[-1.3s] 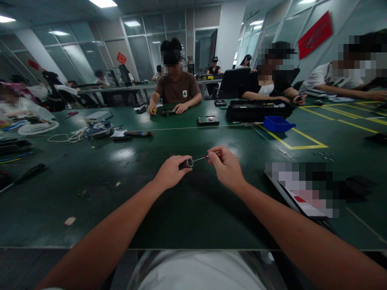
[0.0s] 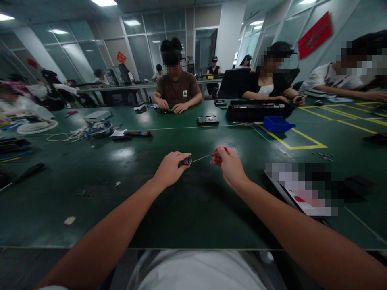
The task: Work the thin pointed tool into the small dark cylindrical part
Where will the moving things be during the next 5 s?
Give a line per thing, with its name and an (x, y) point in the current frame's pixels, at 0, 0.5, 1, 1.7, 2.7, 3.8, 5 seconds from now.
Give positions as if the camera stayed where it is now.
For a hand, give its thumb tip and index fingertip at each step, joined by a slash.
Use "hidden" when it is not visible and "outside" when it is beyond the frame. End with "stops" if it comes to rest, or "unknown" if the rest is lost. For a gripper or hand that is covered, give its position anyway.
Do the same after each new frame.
small dark cylindrical part with silver rim: (186, 161) (187, 161) (187, 163) (186, 161) (185, 157) (200, 159) hidden
thin pointed metal tool with red handle: (207, 156) (206, 155) (205, 158) (204, 156) (211, 149) (213, 151) (209, 152)
left hand: (188, 165)/(192, 155) (190, 167)/(192, 156) (188, 168)/(192, 158) (189, 167)/(191, 156) (190, 160)/(189, 153) (204, 162)/(200, 165) unknown
right hand: (217, 144)/(216, 150) (213, 147)/(211, 151) (211, 152)/(208, 155) (209, 151)/(209, 150) (226, 141)/(221, 144) (223, 142)/(218, 145) (220, 143)/(216, 147)

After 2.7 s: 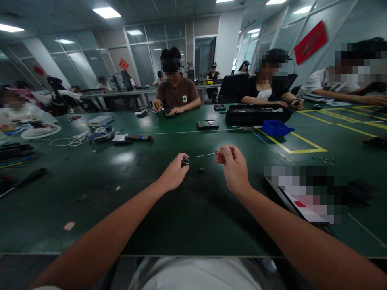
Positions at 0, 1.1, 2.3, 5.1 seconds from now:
small dark cylindrical part with silver rim: (184, 162) (199, 164) hidden hidden
thin pointed metal tool with red handle: (210, 154) (212, 156) (208, 157) (206, 161)
left hand: (189, 165)/(189, 158) (204, 167)/(200, 169) unknown
right hand: (225, 146)/(220, 149) (221, 148)/(217, 150) (218, 148)/(215, 152) (215, 150)/(212, 154)

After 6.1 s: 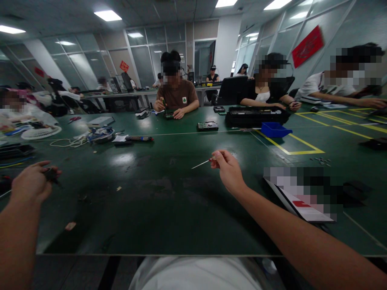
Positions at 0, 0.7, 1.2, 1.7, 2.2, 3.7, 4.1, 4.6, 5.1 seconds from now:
small dark cylindrical part with silver rim: (51, 175) (171, 158) (185, 168) (186, 168) (186, 168) (188, 169) stops
left hand: (52, 165)/(50, 164) (175, 164)/(176, 152) (187, 172)/(190, 163) (190, 173)/(192, 162) (190, 173)/(192, 163) (191, 174)/(194, 163) (190, 174)/(193, 163) (190, 174)/(193, 163) (192, 174)/(196, 164)
right hand: (215, 151)/(212, 155) (218, 150)/(214, 154) (213, 153)/(211, 155) (209, 156)/(207, 158) (206, 159)/(205, 161) (209, 155)/(209, 161) (209, 159)/(206, 162) (210, 157)/(205, 159) (217, 150)/(214, 157)

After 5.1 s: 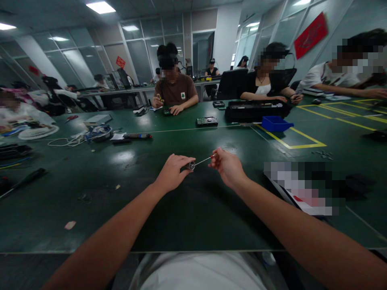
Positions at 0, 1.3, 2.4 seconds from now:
small dark cylindrical part with silver rim: (189, 166) (178, 157) (199, 159)
thin pointed metal tool with red handle: (207, 159) (209, 156) (213, 152)
left hand: (191, 171)/(195, 161) (184, 161)/(183, 153) (203, 162)/(201, 162)

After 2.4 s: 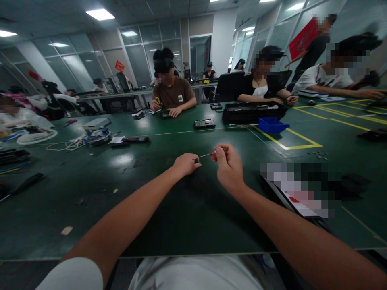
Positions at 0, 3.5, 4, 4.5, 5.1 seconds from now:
small dark cylindrical part with silver rim: (197, 161) hidden hidden (35, 194) (150, 155)
thin pointed metal tool with red handle: (209, 155) (203, 159) (203, 159) (203, 160) (201, 171)
right hand: (218, 148)/(214, 150) (211, 151)/(208, 154) (211, 152)/(208, 154) (209, 152)/(206, 155) (201, 158)/(204, 164)

